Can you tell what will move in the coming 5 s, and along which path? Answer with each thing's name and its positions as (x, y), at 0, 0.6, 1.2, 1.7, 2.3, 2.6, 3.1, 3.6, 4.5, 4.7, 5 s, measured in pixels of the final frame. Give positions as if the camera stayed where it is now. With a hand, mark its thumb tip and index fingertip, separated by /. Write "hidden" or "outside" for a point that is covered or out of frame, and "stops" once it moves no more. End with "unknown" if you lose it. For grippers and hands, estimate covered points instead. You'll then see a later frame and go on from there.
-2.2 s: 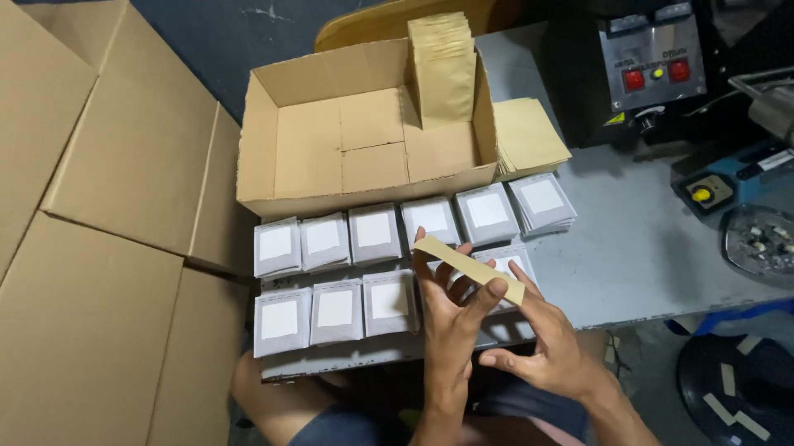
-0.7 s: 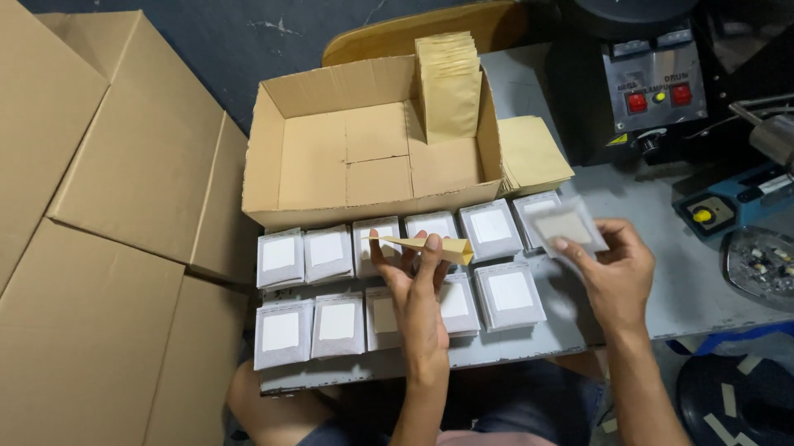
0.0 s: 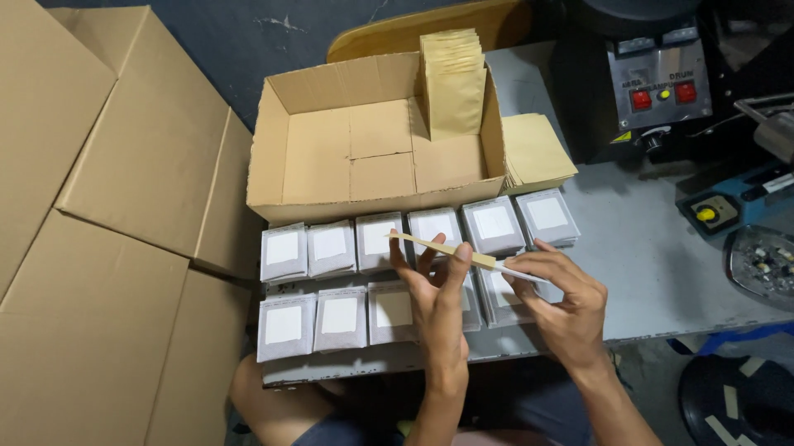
kraft paper pouch: (447, 249) (457, 255) (463, 260) (501, 257) (502, 299) (503, 302) (498, 276) (502, 294) (474, 278) (468, 273) (466, 277)
left hand: (465, 249)/(394, 230) (477, 253)/(412, 237) (488, 257)/(422, 239) (464, 271)/(442, 250) (451, 277)/(460, 295) (453, 281)/(458, 307) (420, 288)/(450, 306) (460, 274)/(465, 295) (418, 272)/(434, 289) (411, 264)/(424, 283) (410, 268)/(423, 283)
right hand: (510, 277)/(509, 265) (512, 279)/(526, 259) (502, 287)/(515, 255) (540, 268)/(541, 262) (554, 258)/(553, 294) (554, 253)/(564, 295) (534, 287)/(525, 285) (534, 252)/(552, 294) (480, 319)/(490, 338) (489, 308)/(480, 327) (506, 310)/(481, 335)

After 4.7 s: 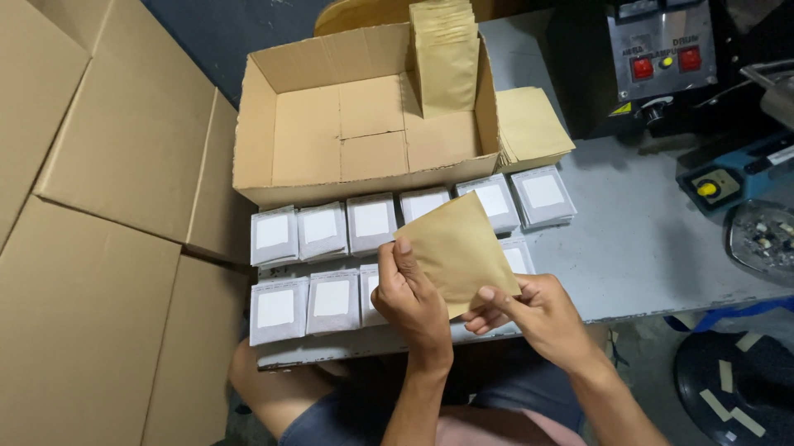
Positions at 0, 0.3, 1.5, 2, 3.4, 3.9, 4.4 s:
kraft paper pouch: (458, 255) (455, 259) (448, 78) (445, 82) stops
kraft paper pouch: (532, 123) (532, 123) (532, 123) (532, 123) (550, 108) (464, 220) (442, 245)
left hand: (400, 246)/(415, 266) (399, 250)/(414, 266) (407, 79)/(416, 58) (414, 88)/(420, 64) (448, 172)/(441, 145) (451, 237)/(450, 233) (425, 249)/(422, 246)
right hand: (482, 291)/(473, 310) (498, 293)/(474, 318) (465, 84)/(466, 58) (462, 79)/(463, 51) (562, 108)/(575, 100) (518, 202)/(521, 195) (515, 237)/(521, 212)

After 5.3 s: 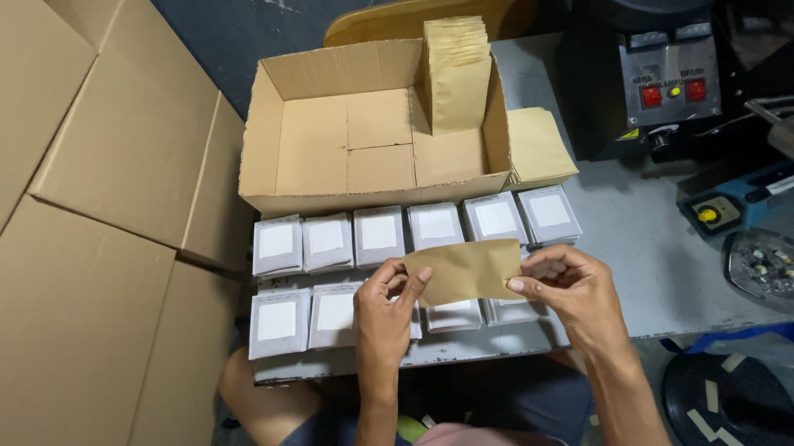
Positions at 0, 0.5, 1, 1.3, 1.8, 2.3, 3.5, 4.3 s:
kraft paper pouch: (464, 271) (473, 275) (481, 288) (479, 290) (491, 295) (489, 294) (489, 273) (435, 259)
left hand: (427, 271)/(425, 272) (426, 271)/(430, 280) (461, 296)/(438, 275) (452, 296)/(437, 283) (437, 289)/(443, 295) (435, 280)/(447, 272) (457, 285)/(397, 238) (439, 254)/(381, 233)
right hand: (507, 287)/(524, 265) (517, 275)/(512, 286) (518, 292)/(518, 287) (526, 300)/(512, 294) (543, 294)/(511, 289) (542, 288)/(509, 278) (521, 321)/(505, 308) (574, 250)/(586, 234)

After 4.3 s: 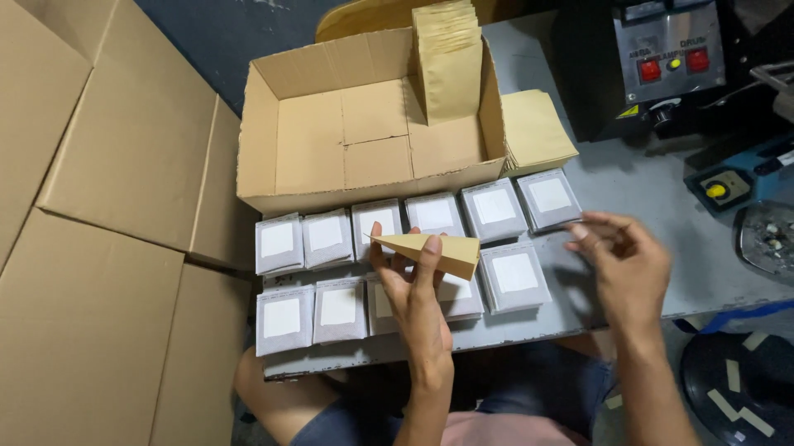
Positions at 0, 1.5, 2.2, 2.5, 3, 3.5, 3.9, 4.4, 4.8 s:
kraft paper pouch: (428, 250) (448, 239) (463, 248) (468, 250) (469, 250) (500, 266) (503, 276) (508, 284) (538, 297)
white filter sachet: (550, 197) (543, 251) (524, 260) (523, 257) hidden hidden hidden hidden hidden
left hand: (430, 244)/(375, 227) (457, 224)/(401, 225) (472, 239)/(414, 230) (476, 239)/(420, 230) (470, 244)/(428, 233) (440, 262)/(447, 267) (444, 273)/(447, 269) (445, 274)/(454, 281) (483, 315)/(478, 328)
right hand: (572, 234)/(584, 217) (535, 263)/(553, 251) (519, 269)/(523, 251) (520, 262)/(529, 247) (509, 271)/(523, 241) (552, 232)/(554, 220) (560, 245)/(563, 285) (570, 247)/(567, 291) (608, 252)/(597, 297)

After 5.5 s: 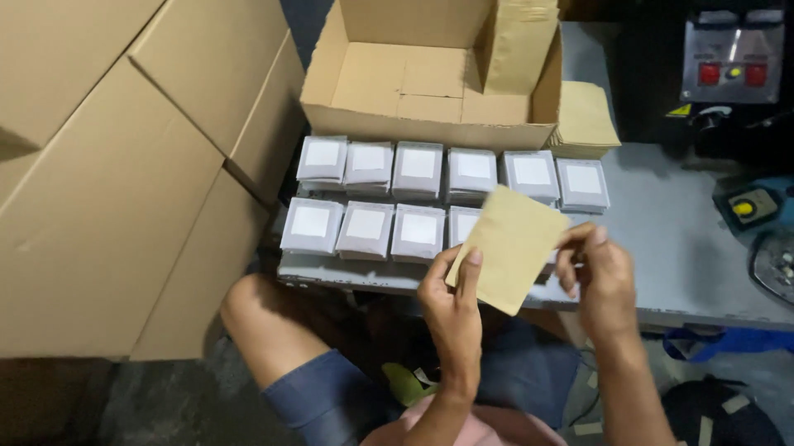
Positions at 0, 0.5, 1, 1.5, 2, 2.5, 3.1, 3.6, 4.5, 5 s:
kraft paper pouch: (509, 248) (498, 284) (516, 295) (510, 297) (514, 288) (571, 233) (538, 46) (517, 57) stops
left hand: (475, 253)/(478, 255) (454, 283)/(458, 302) (472, 307)/(477, 315) (476, 312)/(482, 322) (487, 295)/(487, 306) (519, 258)/(520, 231) (515, 15)/outside (501, 17)/(510, 10) (499, 23)/(503, 19) (503, 20)/(496, 20)
right hand: (597, 229)/(556, 248) (525, 281)/(528, 313) (537, 303)/(545, 341) (542, 312)/(547, 347) (522, 304)/(521, 279) (587, 232)/(583, 218) (540, 46)/(547, 23) (552, 36)/(554, 31) (557, 35)/(560, 27) (547, 33)/(561, 25)

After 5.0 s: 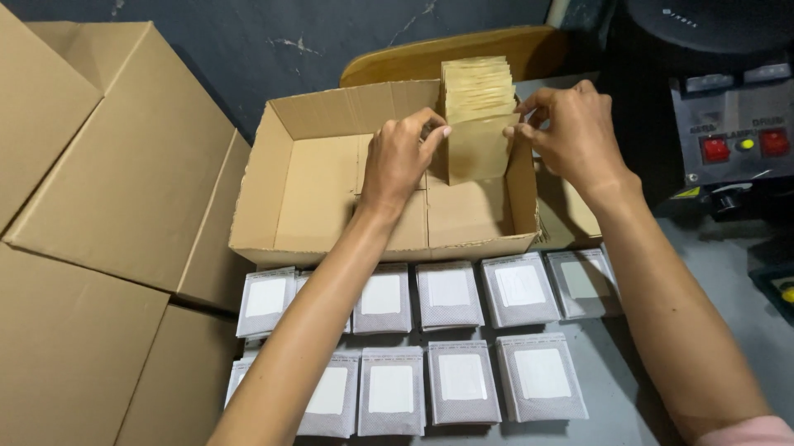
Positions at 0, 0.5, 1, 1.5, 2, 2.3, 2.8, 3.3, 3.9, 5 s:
kraft paper pouch: (564, 211) (564, 211) (564, 211) (573, 204) (596, 146) (489, 242) (436, 359) (474, 420) (495, 438) (498, 444)
left hand: (448, 131)/(441, 130) (448, 118)/(432, 123) (436, 211)/(425, 208) (416, 346)/(411, 328) (411, 403)/(415, 381) (439, 421)/(413, 352) (384, 419)/(396, 418) (414, 429)/(417, 434) (433, 445)/outside outside
right hand: (506, 132)/(521, 119) (557, 130)/(573, 120) (564, 206)/(597, 179) (588, 181)/(596, 164) (612, 142)/(624, 94) (544, 243)/(535, 189) (477, 322)/(458, 302) (536, 442)/(575, 427) outside outside

